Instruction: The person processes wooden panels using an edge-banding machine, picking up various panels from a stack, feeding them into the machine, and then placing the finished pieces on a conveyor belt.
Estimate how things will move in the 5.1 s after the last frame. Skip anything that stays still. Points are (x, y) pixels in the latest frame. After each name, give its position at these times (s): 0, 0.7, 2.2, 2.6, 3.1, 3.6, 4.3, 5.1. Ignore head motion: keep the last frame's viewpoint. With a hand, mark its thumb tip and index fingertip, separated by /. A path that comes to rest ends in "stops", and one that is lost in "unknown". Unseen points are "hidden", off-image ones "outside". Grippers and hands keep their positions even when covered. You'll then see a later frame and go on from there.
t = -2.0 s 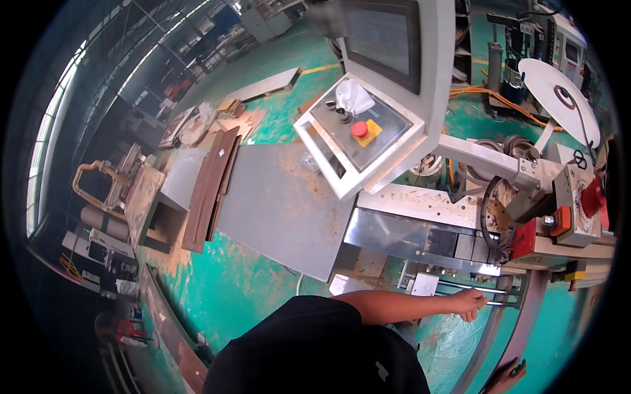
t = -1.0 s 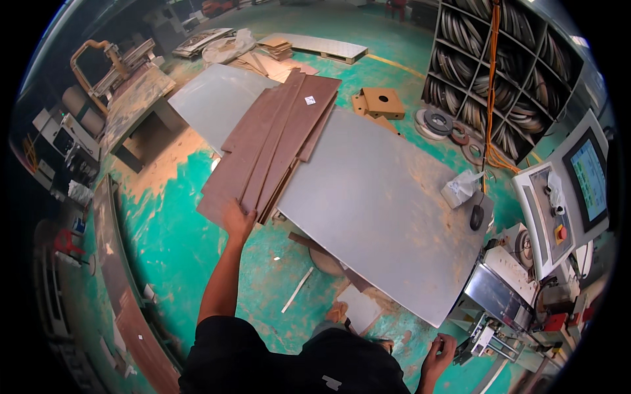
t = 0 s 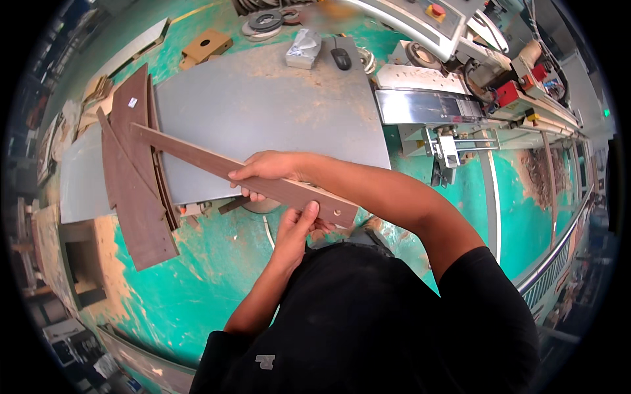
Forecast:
narrow brown wooden strip with drilled hole: (237, 172) (533, 189) (499, 215) (502, 196) (477, 170) (469, 166) (467, 156) (478, 150)
white metal sliding guide block: (449, 150) (449, 150) (449, 150) (449, 150) (453, 145) (451, 147) (454, 147) (474, 143)
left hand: (313, 204)/(324, 206) (445, 214)/(443, 206) (423, 189)/(417, 182) (453, 189)/(457, 196) (453, 145)/(447, 150) (453, 145)/(445, 148) (457, 138)/(449, 145) (469, 140)/(463, 148)
right hand: (231, 175)/(236, 188) (535, 191)/(531, 168) (497, 240)/(488, 252) (501, 217)/(495, 230) (480, 173)/(478, 182) (471, 165)/(473, 171) (470, 154)/(473, 159) (477, 136)/(474, 150)

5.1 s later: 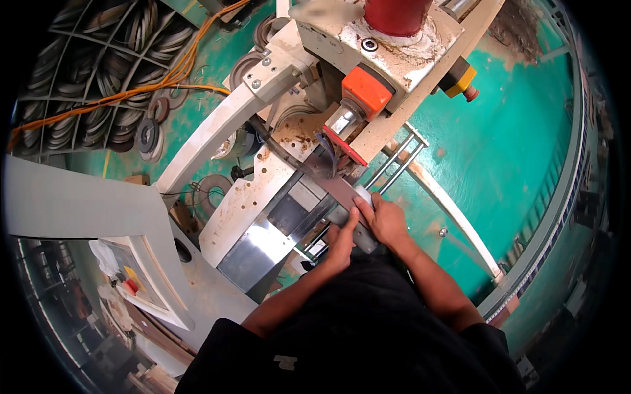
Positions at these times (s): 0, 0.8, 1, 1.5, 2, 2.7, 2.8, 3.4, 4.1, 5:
narrow brown wooden strip with drilled hole: (373, 219) (453, 172) (459, 148) hidden hidden hidden hidden hidden hidden hidden
narrow brown wooden strip with white label: hidden hidden (171, 353) (171, 353) (174, 354) (191, 379) (188, 379) (170, 379) (320, 383) (356, 281)
white metal sliding guide block: (355, 229) (392, 174) (366, 202) (351, 195) (338, 234) (328, 257) (328, 257) (328, 257) (328, 257) (331, 242)
left hand: (354, 210)/(357, 215) (383, 169)/(378, 177) (349, 210)/(350, 214) (210, 357)/(210, 361) (212, 356)/(210, 360) (221, 371)/(217, 365) (222, 371)/(218, 364) (215, 367)/(206, 366) (284, 319)/(290, 318) (320, 230)/(326, 223)
right hand: (360, 202)/(374, 207) (412, 149)/(420, 134) (381, 199)/(385, 180) (359, 205)/(372, 186) (349, 249)/(361, 232) (224, 354)/(214, 349) (222, 358)/(211, 354) outside (373, 352)/(387, 345) (374, 259)/(388, 261)

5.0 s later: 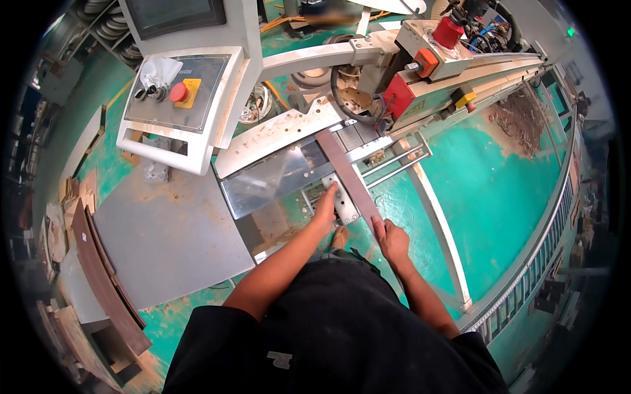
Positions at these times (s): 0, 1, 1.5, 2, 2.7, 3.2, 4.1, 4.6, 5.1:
narrow brown wooden strip with white label: (371, 215) (364, 194) (402, 174) (434, 158) hidden hidden hidden hidden hidden
long brown wooden panel: (101, 281) (101, 281) (101, 281) (101, 281) (101, 281) (101, 281) (149, 279) (191, 287) (273, 310)
white metal sliding guide block: (341, 199) (340, 200) (373, 186) (403, 164) (360, 185) (340, 205) stops
left hand: (336, 185)/(336, 189) (347, 187)/(344, 190) (381, 173)/(374, 179) (408, 153)/(404, 159) (300, 211)/(307, 214) (158, 341)/(164, 339) (207, 283)/(218, 272) (192, 324)/(208, 316) (220, 315)/(233, 303)
right hand: (378, 221)/(385, 234) (354, 179)/(361, 194) (386, 163)/(392, 181) (419, 141)/(424, 149) (371, 165)/(370, 166) (385, 213)/(388, 209) (218, 314)/(218, 300) (290, 306)/(287, 286) (409, 309)/(401, 317)

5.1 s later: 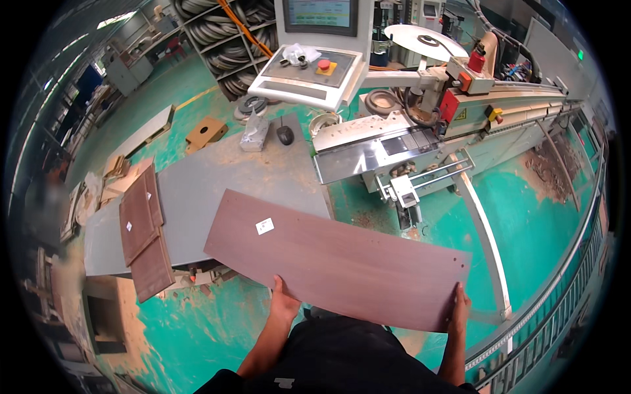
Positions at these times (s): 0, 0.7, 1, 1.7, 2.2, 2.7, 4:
long brown wooden panel: (340, 268) (410, 246) (410, 225) (463, 196) (500, 180) (495, 182) (495, 182)
left hand: (276, 275)/(291, 270) (362, 226)/(372, 237) (363, 219)/(375, 234) (401, 208)/(403, 226) (437, 198)/(440, 213) (378, 226)/(384, 242) (161, 227)/(150, 230)
right hand: (462, 286)/(453, 297) (442, 372)/(432, 366) (444, 361)/(436, 358) (477, 337)/(466, 339) (507, 312)/(495, 316) (482, 255)/(476, 257) (370, 305)/(372, 312)

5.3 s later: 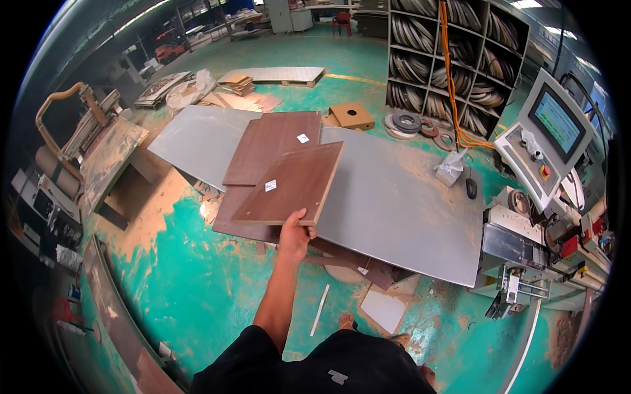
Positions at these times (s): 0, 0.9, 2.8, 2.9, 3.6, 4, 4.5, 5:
small rectangular brown panel: (293, 184) (505, 311) (577, 263) (572, 275) (566, 249) stops
square brown panel with notched corner: (274, 146) (274, 146) (274, 146) (274, 146) (279, 150) (280, 148) (292, 157) (366, 210)
left hand: (302, 210)/(307, 213) (429, 295)/(433, 298) (526, 284)/(518, 292) (515, 281)/(508, 290) (304, 191)/(295, 190) (297, 189)/(285, 182) (325, 201)/(314, 190) (397, 258)/(396, 246)
right hand: (425, 363)/(418, 369) (476, 366)/(470, 360) (529, 331)/(523, 330) (523, 334)/(518, 333) (495, 317)/(489, 318) (482, 321)/(480, 323) (458, 307)/(455, 308) (393, 281)/(386, 282)

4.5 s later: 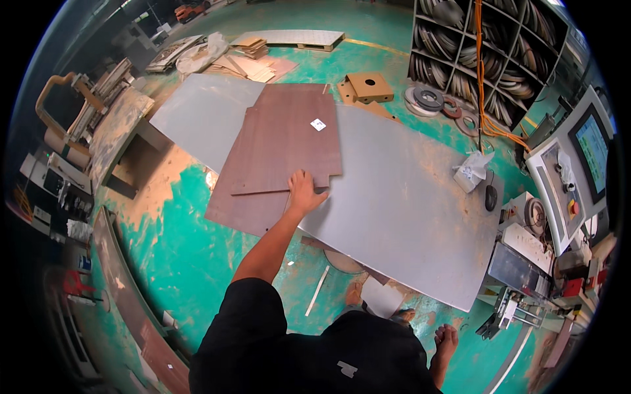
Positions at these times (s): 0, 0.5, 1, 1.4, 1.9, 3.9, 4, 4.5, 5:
square brown panel with notched corner: (288, 144) (362, 223) (378, 247) (432, 267) (503, 316) (546, 345) stops
long brown panel with pale groove: (242, 202) (242, 202) (242, 202) (242, 202) (242, 202) (242, 202) (242, 202) (267, 162) (297, 172)
left hand: (324, 194)/(311, 181) (394, 271)/(395, 258) (309, 268)/(295, 267) (341, 254)/(341, 260) (433, 277)/(421, 286) (379, 296)/(381, 300) (363, 293)/(365, 296) (221, 215)/(208, 213) (275, 243)/(271, 245)
right hand: (450, 326)/(447, 325) (386, 294)/(380, 291) (396, 295)/(396, 286) (404, 333)/(401, 328) (443, 364)/(443, 355) (487, 334)/(480, 332) (485, 333)/(477, 330) (422, 338)/(411, 340) (382, 311)/(374, 312)

